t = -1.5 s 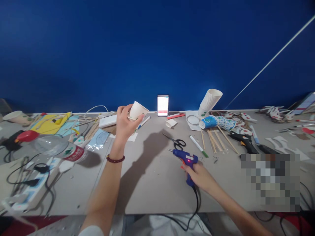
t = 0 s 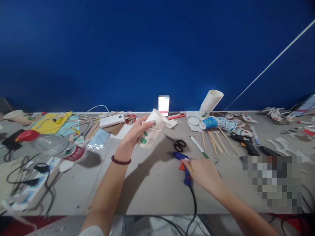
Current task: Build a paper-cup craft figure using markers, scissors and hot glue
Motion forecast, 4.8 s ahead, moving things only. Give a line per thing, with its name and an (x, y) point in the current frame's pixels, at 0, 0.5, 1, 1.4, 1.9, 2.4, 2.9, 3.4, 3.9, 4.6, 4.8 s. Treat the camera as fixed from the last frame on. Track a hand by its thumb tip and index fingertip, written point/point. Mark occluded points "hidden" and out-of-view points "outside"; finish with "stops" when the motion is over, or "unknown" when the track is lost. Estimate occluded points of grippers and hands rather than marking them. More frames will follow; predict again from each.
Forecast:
white paper cup assembly with green print: (153, 127) (158, 135) stops
left hand: (154, 122)/(157, 118) (165, 130)/(167, 124) (165, 129)/(166, 125) (164, 125)/(168, 126) (164, 123)/(170, 126) (163, 123)/(169, 125) (162, 122)/(168, 124) (162, 124)/(166, 130) (163, 125)/(165, 130) (161, 123)/(167, 127) (163, 124)/(169, 126)
right hand: (184, 160)/(190, 168) (170, 143)/(168, 135) (167, 144)/(168, 143) (169, 143)/(167, 144) (170, 143)/(167, 146) (169, 143)/(166, 142) (169, 141)/(166, 140) (170, 143)/(169, 144) (170, 143)/(169, 143) (169, 141)/(167, 140) (169, 141)/(166, 139)

